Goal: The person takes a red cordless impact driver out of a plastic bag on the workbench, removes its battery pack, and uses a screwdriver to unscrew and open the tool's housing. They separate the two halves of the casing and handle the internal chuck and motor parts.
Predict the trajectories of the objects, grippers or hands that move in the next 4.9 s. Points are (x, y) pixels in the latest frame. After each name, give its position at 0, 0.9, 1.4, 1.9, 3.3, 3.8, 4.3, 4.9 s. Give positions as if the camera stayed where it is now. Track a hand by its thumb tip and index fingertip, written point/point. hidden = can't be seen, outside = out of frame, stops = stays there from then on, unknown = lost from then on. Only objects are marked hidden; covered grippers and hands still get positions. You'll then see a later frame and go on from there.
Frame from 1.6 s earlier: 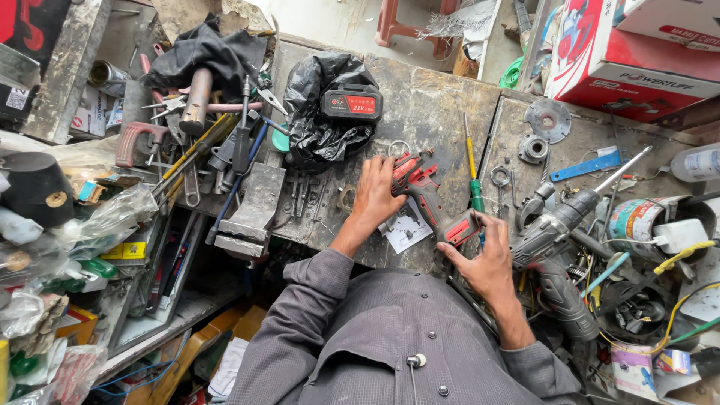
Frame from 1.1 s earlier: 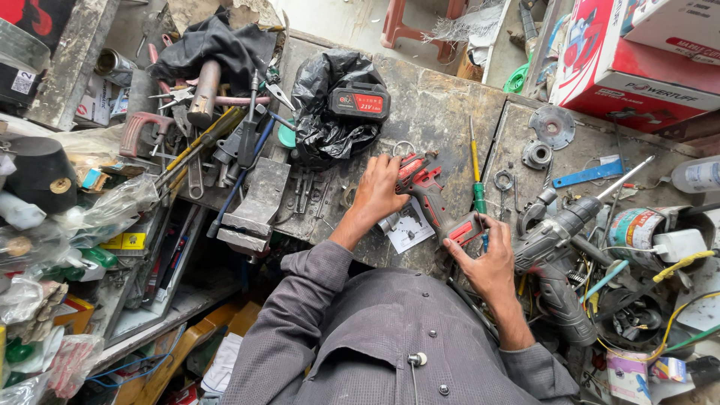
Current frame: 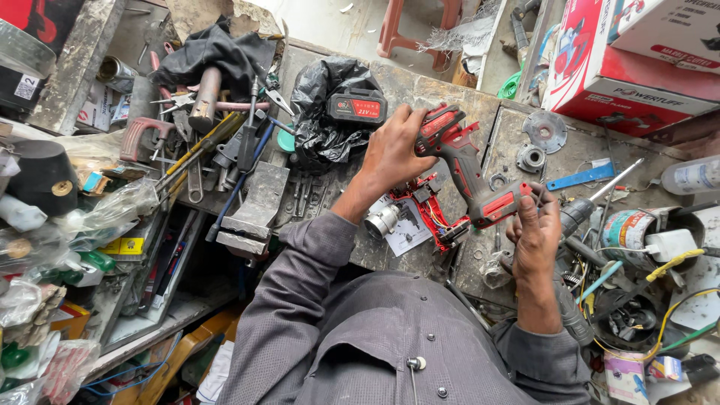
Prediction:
red and grey driver casing half: (466, 169) (454, 144) (437, 142) stops
red driver casing half with motor: (430, 210) (430, 210) (430, 210) (426, 203) (364, 238) (368, 239) (364, 243) (371, 244)
silver metal chuck housing: (381, 217) (384, 213) (372, 204) hidden hidden hidden hidden hidden
left hand: (433, 160)/(426, 112) (398, 246)/(387, 208) (373, 225)/(372, 198) (402, 209)/(384, 164) (345, 234)/(345, 191) (355, 238)/(356, 196) (339, 188)/(359, 202) (341, 192)/(360, 205)
right hand: (526, 200)/(526, 189) (494, 161)/(492, 168) (477, 150)/(474, 159) (474, 207)/(476, 189) (405, 217)/(410, 206) (379, 219)/(388, 189) (359, 235)/(365, 201) (357, 243)/(370, 198)

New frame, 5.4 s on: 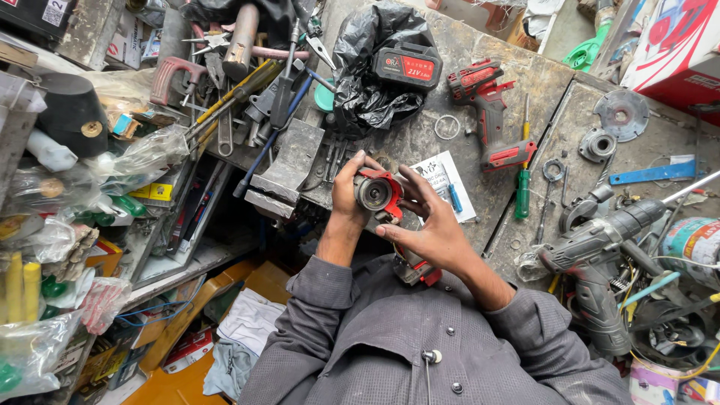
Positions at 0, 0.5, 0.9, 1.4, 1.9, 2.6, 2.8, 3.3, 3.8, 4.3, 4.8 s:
red driver casing half with motor: (394, 219) (393, 224) (394, 222) (409, 215) (425, 207) (441, 212) (440, 213) (436, 216) (437, 219) (434, 226) (431, 226)
left hand: (358, 153)/(377, 167) (361, 155)/(381, 172) (362, 154)/(383, 171) (385, 147)/(402, 159) (407, 157)/(418, 150) (424, 168)/(430, 148) (425, 171)/(430, 151) (422, 181)/(426, 160) (411, 175)/(428, 159) (426, 193)/(427, 170) (421, 198)/(423, 174)
right hand: (380, 232)/(403, 167) (379, 237)/(399, 173) (386, 234)/(404, 173) (426, 197)/(425, 168) (450, 184)/(444, 161) (462, 182)/(460, 154) (459, 184)/(458, 156) (451, 190)/(451, 167) (452, 190)/(453, 163) (424, 205)/(456, 163) (420, 210)/(452, 167)

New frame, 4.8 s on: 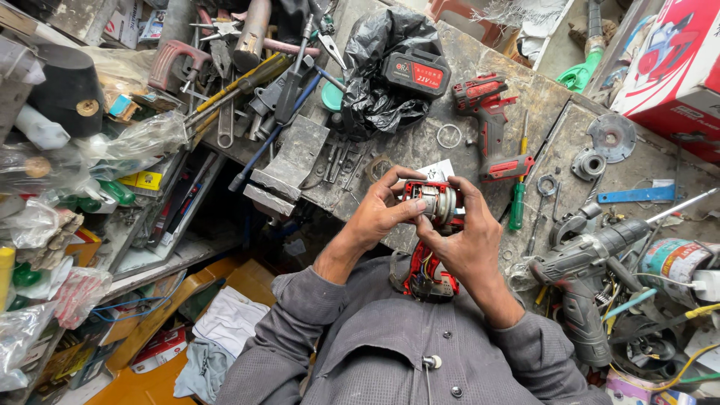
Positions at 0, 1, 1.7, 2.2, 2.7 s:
red driver casing half with motor: (428, 233) (425, 228) (422, 229) (399, 222) (368, 231)
left hand: (421, 204)/(423, 181) (426, 195)/(420, 171) (421, 195)/(413, 172) (382, 183)/(374, 166) (342, 193)/(337, 180)
right hand: (419, 216)/(453, 176) (423, 209)/(456, 163) (427, 231)/(450, 183) (448, 208)/(465, 175) (424, 203)/(419, 176)

